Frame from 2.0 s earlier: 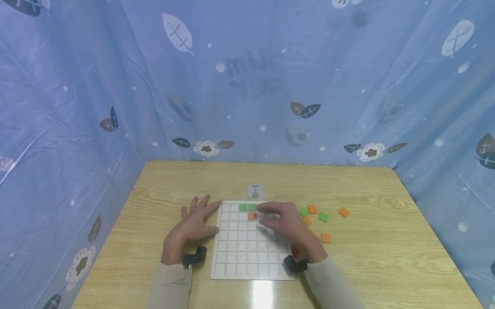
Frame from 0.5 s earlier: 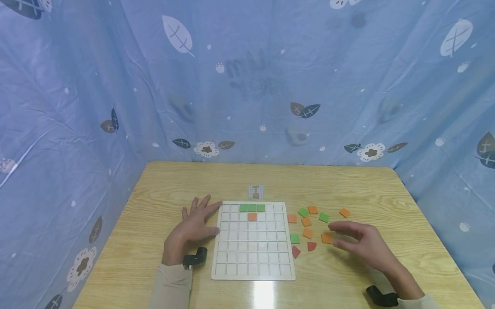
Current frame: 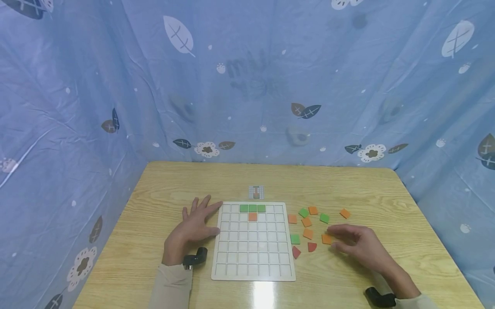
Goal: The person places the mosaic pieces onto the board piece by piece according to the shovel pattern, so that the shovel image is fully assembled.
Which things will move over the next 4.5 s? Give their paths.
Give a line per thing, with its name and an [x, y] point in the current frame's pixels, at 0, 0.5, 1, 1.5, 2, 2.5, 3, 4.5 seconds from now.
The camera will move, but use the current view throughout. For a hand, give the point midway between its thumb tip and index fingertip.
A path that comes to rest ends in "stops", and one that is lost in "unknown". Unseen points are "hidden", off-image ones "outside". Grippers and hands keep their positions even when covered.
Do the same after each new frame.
orange square mosaic tile: [327, 239] [327, 239] [327, 239] [327, 238] [314, 224] [288, 216] [274, 211] [254, 225]
right hand: [331, 239] [331, 240] [331, 240] [331, 238] [319, 225] [293, 216] [278, 212] [256, 226]

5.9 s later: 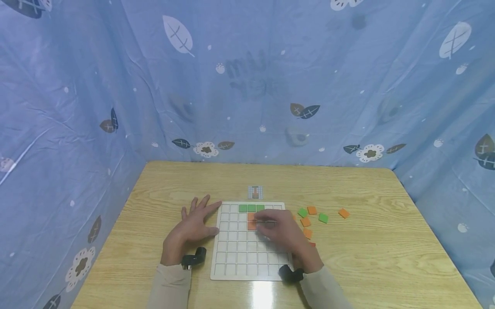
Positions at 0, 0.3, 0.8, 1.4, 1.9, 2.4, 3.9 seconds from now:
right hand: [257, 225] [270, 226] [305, 230] [322, 233] [313, 234] [310, 235] [315, 232]

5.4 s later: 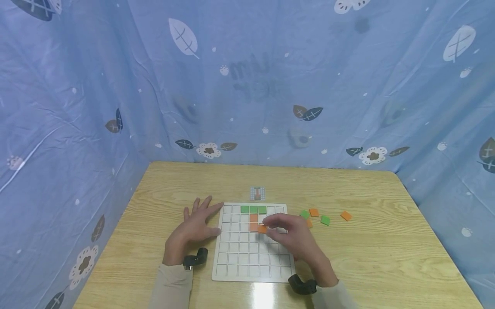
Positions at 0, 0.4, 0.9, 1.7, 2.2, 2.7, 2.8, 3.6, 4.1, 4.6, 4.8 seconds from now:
orange square mosaic tile: [263, 229] [256, 234] stops
right hand: [267, 230] [260, 235] [258, 238] [254, 239] [263, 232] [298, 223] [307, 222] [359, 215] [364, 215] [353, 214] [352, 215]

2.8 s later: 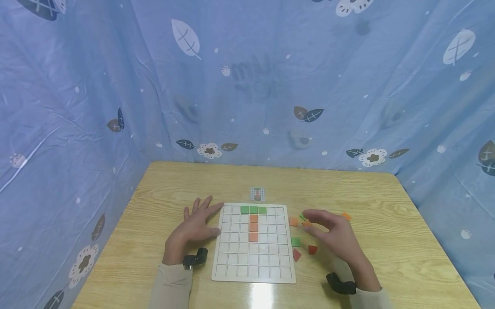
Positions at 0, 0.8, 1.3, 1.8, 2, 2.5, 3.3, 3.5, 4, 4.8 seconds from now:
orange square mosaic tile: [346, 216] [346, 216] [346, 216] [346, 217] [346, 217] [345, 217] [346, 218] [345, 217] [331, 220] [291, 230]
right hand: [307, 222] [359, 216] [363, 216] [353, 215] [352, 216] [351, 218] [351, 217] [351, 217] [336, 220] [295, 231]

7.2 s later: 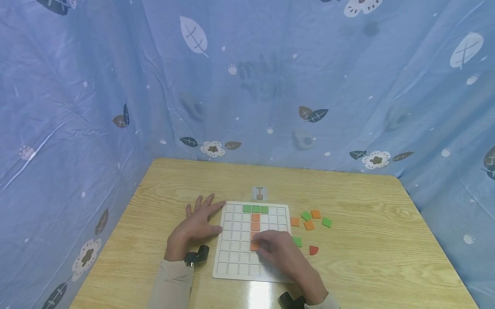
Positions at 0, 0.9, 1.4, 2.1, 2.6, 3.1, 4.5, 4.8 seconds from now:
right hand: [256, 247] [273, 227] [299, 212] [323, 206] [324, 209] [319, 213] [323, 212] [323, 221]

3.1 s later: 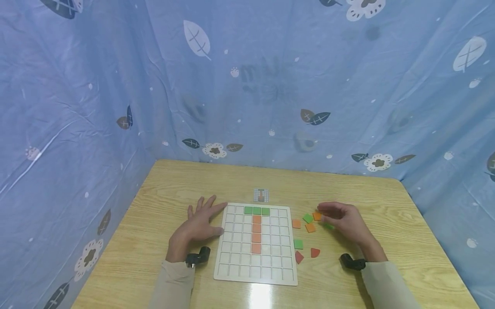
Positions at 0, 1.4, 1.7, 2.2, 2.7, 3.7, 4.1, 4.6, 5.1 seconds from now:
orange square mosaic tile: [318, 216] [320, 215] [319, 224] [307, 234] [287, 239] [269, 248] stops
right hand: [321, 215] [325, 214] [324, 223] [311, 234] [291, 239] [272, 249] [269, 251] [270, 249] [295, 230]

